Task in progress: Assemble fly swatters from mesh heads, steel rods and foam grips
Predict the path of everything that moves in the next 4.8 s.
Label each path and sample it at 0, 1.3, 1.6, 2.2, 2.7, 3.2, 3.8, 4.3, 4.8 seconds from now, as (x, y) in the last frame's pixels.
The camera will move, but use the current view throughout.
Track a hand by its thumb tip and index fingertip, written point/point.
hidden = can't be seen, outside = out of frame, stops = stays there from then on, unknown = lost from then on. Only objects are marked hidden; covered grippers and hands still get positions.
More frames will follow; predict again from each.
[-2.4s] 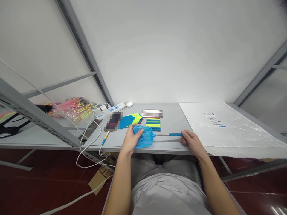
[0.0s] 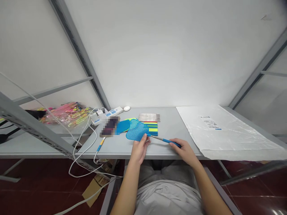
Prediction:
blue telescopic fly swatter: (154, 137) (155, 139) (155, 137) (153, 138) (150, 136) (151, 136) (144, 139) (148, 136) (154, 139)
left hand: (146, 134)/(147, 134) (150, 135)/(152, 134) (149, 134)/(150, 133) (147, 134)/(147, 133) (140, 133)/(141, 132) (154, 136)/(159, 137) (122, 132)/(126, 133) (129, 132)/(133, 132) (150, 137)/(155, 137)
right hand: (171, 143)/(169, 144) (169, 145)/(167, 149) (168, 145)/(166, 146) (170, 144)/(168, 148) (173, 143)/(172, 143) (165, 148)/(163, 147) (173, 147)/(172, 148) (182, 143)/(181, 142) (177, 145)/(176, 146)

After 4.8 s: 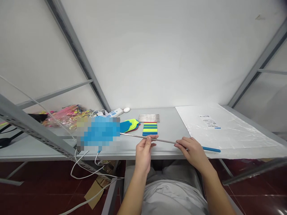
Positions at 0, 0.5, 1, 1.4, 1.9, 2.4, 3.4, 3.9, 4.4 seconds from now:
blue telescopic fly swatter: (153, 139) (143, 138) (143, 136) (140, 127) (137, 119) (139, 113) (156, 133) (156, 135) (157, 141)
left hand: (149, 137)/(155, 137) (127, 134)/(131, 134) (145, 133)/(152, 134) (136, 122)/(141, 125) (145, 119)/(152, 121) (145, 111)/(150, 115) (161, 131)/(163, 133) (144, 130)/(151, 131) (105, 134)/(113, 134)
right hand: (177, 145)/(176, 146) (176, 144)/(176, 145) (175, 142)/(175, 143) (182, 139)/(182, 139) (188, 139)/(186, 137) (201, 136)/(200, 136) (179, 139)/(177, 136) (176, 140)/(176, 138) (175, 143)/(179, 143)

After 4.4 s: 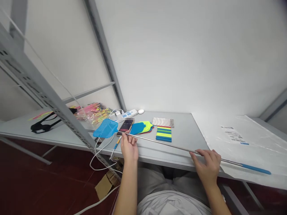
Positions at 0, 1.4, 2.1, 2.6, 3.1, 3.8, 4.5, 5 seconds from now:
blue telescopic fly swatter: (173, 146) (186, 138) (174, 136) (179, 138) (187, 135) (177, 131) (186, 132) (185, 137)
left hand: (124, 132)/(129, 132) (140, 135)/(142, 143) (131, 137)/(136, 145) (135, 134)/(139, 141) (149, 133)/(149, 138) (138, 132)/(142, 137) (144, 133)/(146, 134) (143, 134)/(145, 134)
right hand: (192, 152)/(196, 152) (194, 139)/(196, 141) (184, 137)/(186, 139) (187, 139)/(190, 141) (195, 137)/(198, 140) (182, 132)/(185, 134) (187, 132)/(187, 133) (191, 139)/(188, 138)

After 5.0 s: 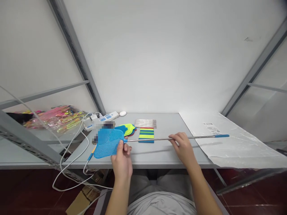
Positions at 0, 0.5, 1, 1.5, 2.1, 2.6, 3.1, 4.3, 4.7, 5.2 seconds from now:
blue telescopic fly swatter: (165, 139) (161, 145) (163, 145) (164, 147) (153, 146) (144, 147) (142, 147) (180, 127) stops
left hand: (122, 140)/(125, 140) (105, 142)/(110, 143) (100, 143)/(106, 144) (139, 144)/(144, 144) (135, 143)/(138, 143) (133, 142)/(140, 143) (131, 142)/(138, 141) (153, 126)/(155, 127) (155, 130)/(159, 130) (146, 135)/(148, 133)
right hand: (171, 140)/(169, 139) (198, 146)/(198, 144) (197, 148)/(200, 147) (176, 151)/(181, 151) (182, 153)/(183, 153) (164, 160)/(169, 168) (160, 160)/(163, 170) (181, 133)/(182, 135) (178, 135)/(182, 134) (180, 133)/(185, 132)

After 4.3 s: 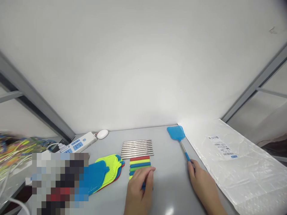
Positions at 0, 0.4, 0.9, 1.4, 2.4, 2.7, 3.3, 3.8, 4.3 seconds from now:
steel rod: (137, 141) (137, 141) (137, 141) (137, 141) (140, 141) (139, 140) (161, 155) (176, 204) (176, 208)
blue foam grip: (144, 191) (144, 191) (144, 191) (144, 191) (145, 195) (147, 195) (147, 196) (149, 212) outside
left hand: (153, 172)/(156, 169) (158, 181)/(164, 181) (142, 189)/(145, 183) (140, 193)/(142, 190) (141, 195)/(140, 199) (146, 199)/(141, 199) (149, 206)/(145, 202) outside outside
right hand: (189, 163)/(189, 163) (186, 165)/(189, 160) (191, 167)/(195, 160) (166, 155)/(163, 153) (136, 143)/(137, 143) (136, 142)/(136, 138) (164, 163)/(162, 159) outside/(180, 213) outside/(179, 214)

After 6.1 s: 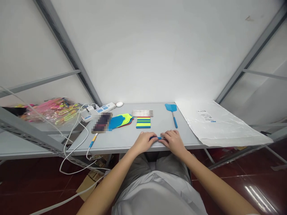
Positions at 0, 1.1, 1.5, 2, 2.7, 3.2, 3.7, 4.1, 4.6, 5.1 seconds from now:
steel rod: (165, 139) (170, 110) (165, 105) (163, 107) (162, 109) (162, 110) (152, 110) (143, 107) (144, 107) (155, 112)
blue foam grip: (157, 139) (167, 118) (162, 113) (160, 113) (160, 114) (160, 115) (157, 116) (153, 112) (153, 112) (159, 118)
left hand: (158, 138)/(159, 139) (170, 121)/(170, 122) (160, 113)/(158, 114) (152, 107)/(153, 112) (152, 107)/(153, 113) (157, 111)/(156, 117) (156, 109)/(156, 110) (141, 101)/(143, 107) (142, 101)/(144, 107) (158, 111)/(157, 112)
right hand: (161, 140)/(161, 136) (171, 104)/(168, 106) (165, 99)/(163, 104) (161, 104)/(159, 109) (160, 107)/(159, 112) (160, 109)/(159, 113) (155, 116)/(154, 117) (157, 115)/(156, 116) (157, 115)/(158, 120) (157, 118)/(156, 119)

